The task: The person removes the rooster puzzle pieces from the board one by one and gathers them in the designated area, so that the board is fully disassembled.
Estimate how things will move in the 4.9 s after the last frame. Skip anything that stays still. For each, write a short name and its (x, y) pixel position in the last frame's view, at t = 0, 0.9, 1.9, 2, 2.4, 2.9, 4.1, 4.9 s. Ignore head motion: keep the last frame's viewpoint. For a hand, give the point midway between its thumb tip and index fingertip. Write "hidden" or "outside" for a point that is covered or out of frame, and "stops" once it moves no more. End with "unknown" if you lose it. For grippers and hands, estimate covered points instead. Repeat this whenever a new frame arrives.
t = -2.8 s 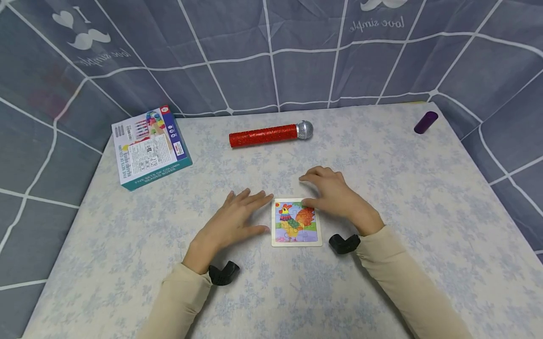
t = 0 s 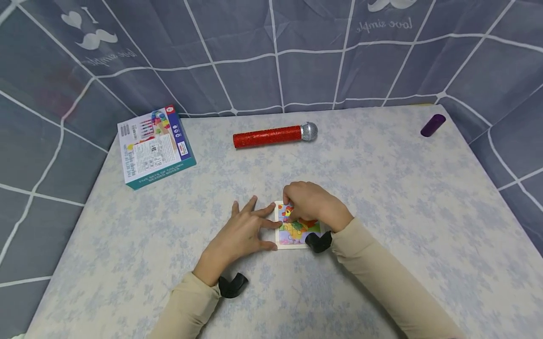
rooster head puzzle piece: (286, 211) (289, 212) (313, 210) (322, 210) (340, 208) (339, 207) hidden hidden
right hand: (285, 215) (285, 214) (310, 203) (317, 202) (334, 201) (332, 199) (294, 210) (293, 211)

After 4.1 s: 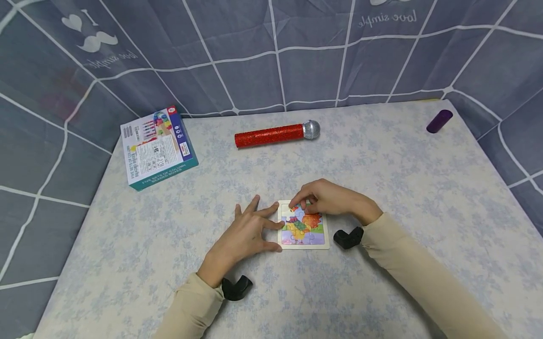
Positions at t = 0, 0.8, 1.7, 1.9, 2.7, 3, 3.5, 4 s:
blue sky puzzle piece: (300, 212) (300, 209) (301, 209) (300, 208) (319, 208) (340, 205) (363, 204) (363, 203)
right hand: (296, 210) (296, 211) (295, 211) (294, 208) (317, 204) (337, 201) (359, 199) (359, 200)

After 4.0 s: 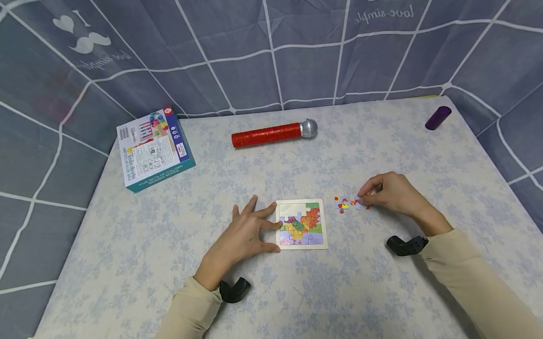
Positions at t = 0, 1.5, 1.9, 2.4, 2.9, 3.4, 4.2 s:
green and red tail corner puzzle piece: (313, 210) (313, 210) (313, 210) (313, 207) (314, 210) (326, 209) (378, 205)
right hand: (357, 199) (308, 205) (307, 206) (308, 206) (308, 207) (319, 203) (374, 196)

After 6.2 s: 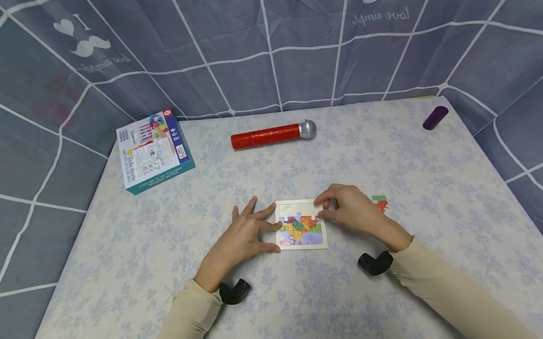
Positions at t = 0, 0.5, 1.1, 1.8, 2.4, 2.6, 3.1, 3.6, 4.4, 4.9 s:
rooster chest puzzle piece: (287, 223) (287, 223) (287, 223) (287, 223) (287, 223) (287, 223) (287, 224) (291, 223) (339, 218) (341, 218)
right hand: (316, 211) (288, 226) (287, 227) (287, 227) (287, 227) (287, 227) (287, 226) (294, 221) (341, 219) (343, 219)

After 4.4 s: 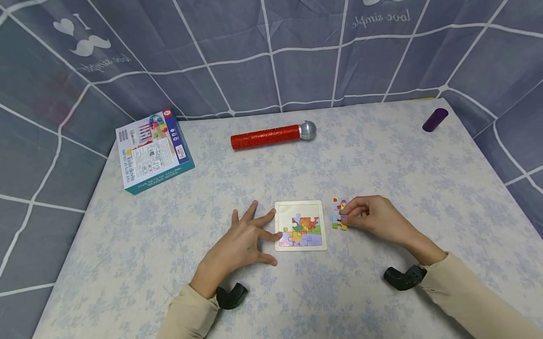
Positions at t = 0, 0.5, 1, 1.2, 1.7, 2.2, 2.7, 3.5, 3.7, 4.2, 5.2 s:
rooster wing center puzzle piece: (300, 225) (300, 225) (300, 225) (300, 225) (300, 225) (300, 225) (299, 225) (299, 224) (300, 225) (317, 224) (362, 223)
right hand: (340, 220) (342, 220) (342, 222) (341, 221) (314, 222) (302, 226) (303, 226) (303, 224) (302, 223) (319, 221) (363, 218)

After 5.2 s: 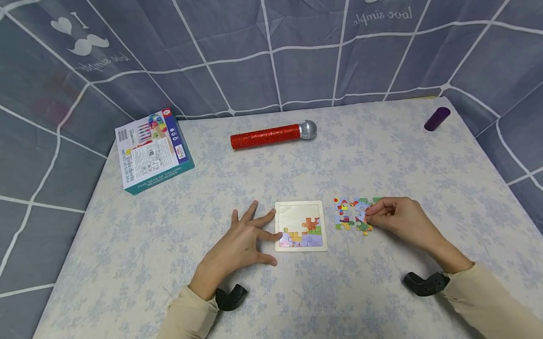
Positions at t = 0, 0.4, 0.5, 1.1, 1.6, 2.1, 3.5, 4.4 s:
orange lower tail puzzle piece: (313, 225) (313, 225) (313, 225) (313, 225) (313, 225) (311, 225) (312, 223) (363, 222)
right hand: (364, 218) (365, 219) (366, 219) (357, 218) (319, 225) (316, 229) (315, 222) (365, 216)

